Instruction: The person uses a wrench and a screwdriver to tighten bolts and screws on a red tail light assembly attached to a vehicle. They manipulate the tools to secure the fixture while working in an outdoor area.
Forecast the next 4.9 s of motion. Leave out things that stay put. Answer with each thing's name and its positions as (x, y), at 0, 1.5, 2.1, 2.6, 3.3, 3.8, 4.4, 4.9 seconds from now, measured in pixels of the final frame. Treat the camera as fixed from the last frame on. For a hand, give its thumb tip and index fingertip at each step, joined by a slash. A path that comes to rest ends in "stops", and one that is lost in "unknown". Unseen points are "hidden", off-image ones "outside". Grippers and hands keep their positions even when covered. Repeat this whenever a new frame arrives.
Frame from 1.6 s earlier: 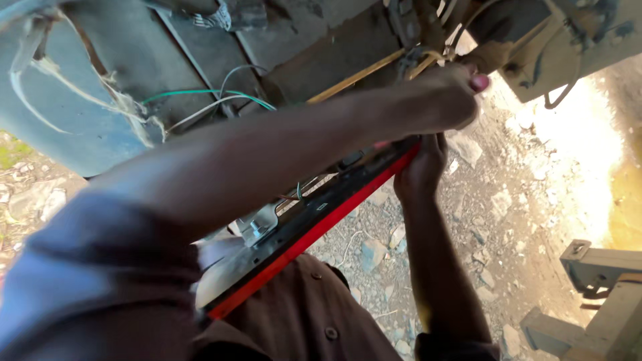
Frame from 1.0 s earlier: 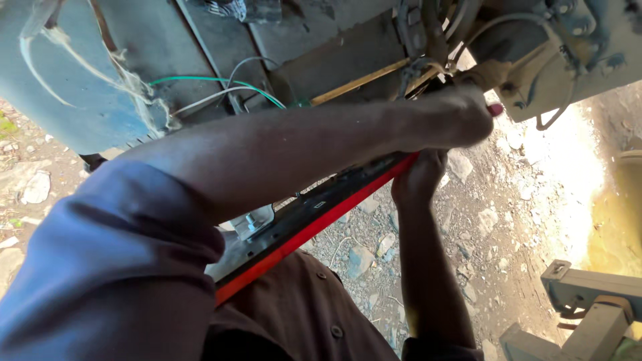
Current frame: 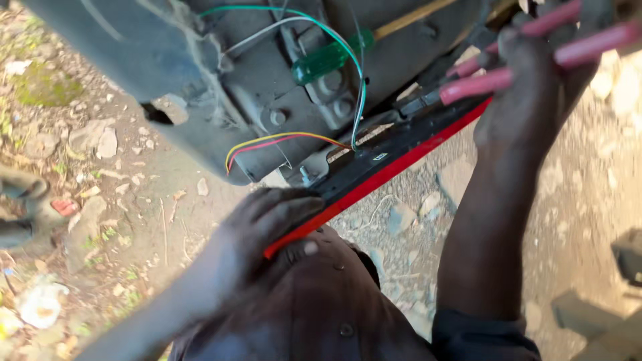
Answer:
pink-handled pliers: (492, 76) (484, 96) (500, 101) (507, 106) (510, 114) (498, 107) (496, 103) (489, 114)
left hand: (314, 247)/(323, 196) (305, 262)/(327, 237) (296, 266)/(330, 238) (295, 270)/(329, 239) (299, 274)/(329, 241) (306, 272)/(329, 241) (301, 275)/(327, 244) (300, 281)/(325, 246)
right hand: (517, 44)/(560, 9) (583, 51)/(588, 42) (560, 69)/(588, 56) (565, 84)/(627, 52) (558, 112)/(579, 97) (563, 97)/(577, 80) (573, 68)/(584, 54) (534, 83)/(561, 62)

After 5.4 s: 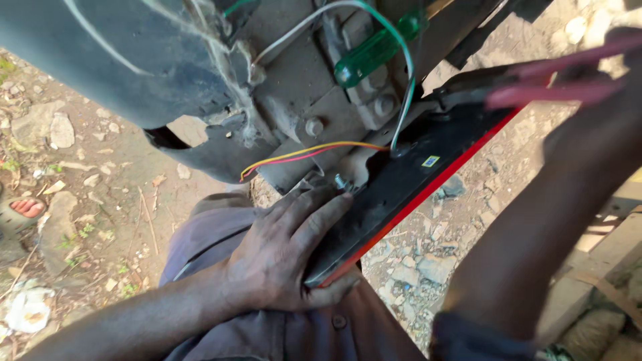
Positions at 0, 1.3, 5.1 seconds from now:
pink-handled pliers: (522, 86) (520, 53) hidden
left hand: (345, 281)/(338, 198) (355, 268)/(370, 245) (353, 274)/(369, 243)
right hand: (584, 58)/(613, 25) outside unknown

